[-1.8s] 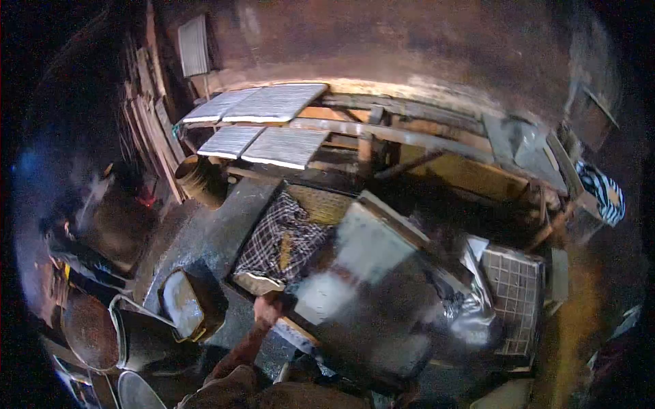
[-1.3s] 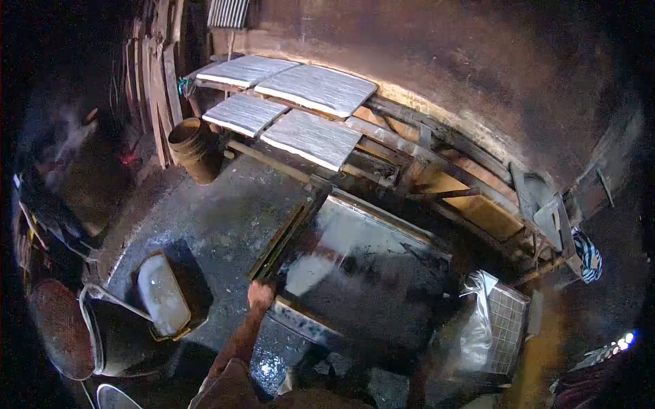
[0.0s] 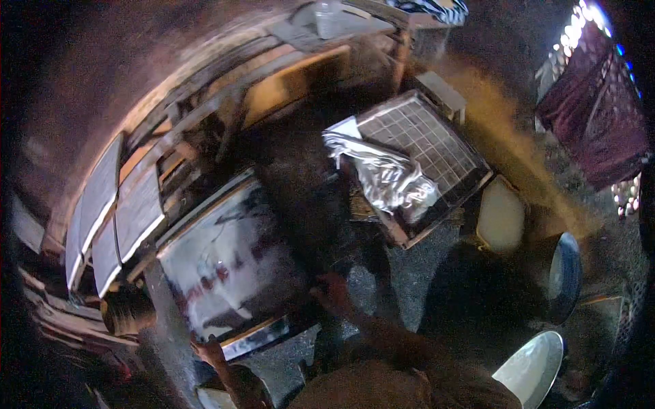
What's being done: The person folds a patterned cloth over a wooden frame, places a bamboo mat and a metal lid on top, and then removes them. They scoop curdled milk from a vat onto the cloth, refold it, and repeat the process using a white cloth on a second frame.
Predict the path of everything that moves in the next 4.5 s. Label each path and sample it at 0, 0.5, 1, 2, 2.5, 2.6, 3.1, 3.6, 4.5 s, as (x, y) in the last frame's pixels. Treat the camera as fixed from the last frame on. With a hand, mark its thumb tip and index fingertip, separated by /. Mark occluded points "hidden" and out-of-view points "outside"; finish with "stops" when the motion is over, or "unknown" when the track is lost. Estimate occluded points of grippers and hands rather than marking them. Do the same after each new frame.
wooden frame with grid bottom: (418, 164) (420, 165) (405, 180) (330, 228) (292, 238) (282, 247) (264, 266) (246, 279) (253, 276)
left hand: (207, 335)/(193, 329) (341, 241)/(338, 236) (320, 227)/(317, 222) (222, 279)/(218, 261) (207, 292)/(210, 290) (206, 292)/(208, 290) (201, 305)/(195, 307) (212, 346)/(216, 339) (231, 355)/(236, 354)
right hand: (321, 281)/(326, 270) (495, 188)/(488, 188) (480, 200)/(479, 197) (433, 193)/(432, 193) (399, 188)/(415, 192) (387, 195)/(401, 195) (361, 221)/(370, 214) (368, 273)/(376, 255) (389, 272)/(378, 268)

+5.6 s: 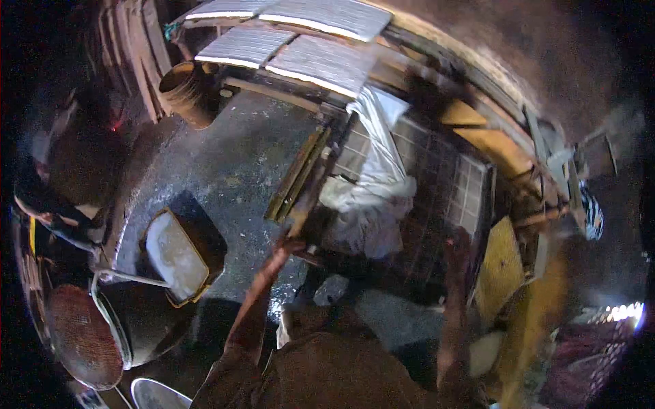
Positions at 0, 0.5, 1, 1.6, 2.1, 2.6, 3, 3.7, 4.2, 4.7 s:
wooden frame with grid bottom: (414, 204) (413, 186) stops
white cloth: (372, 192) (377, 171) (423, 126) (341, 57) (174, 226) (625, 267) (500, 378) hidden outside outside
left hand: (296, 240)/(293, 233) (331, 262)/(322, 232) (337, 255)/(322, 228) (351, 269)/(330, 246) (324, 282)/(331, 267) (362, 206)/(378, 167) (395, 286)/(396, 285) (408, 395)/(441, 339) unknown
right hand: (469, 239)/(462, 227) (416, 162)/(413, 154) (485, 82)/(490, 71) (333, 68)/(331, 57) (183, 195)/(178, 170) (587, 297)/(614, 260) (574, 331)/(582, 324) unknown

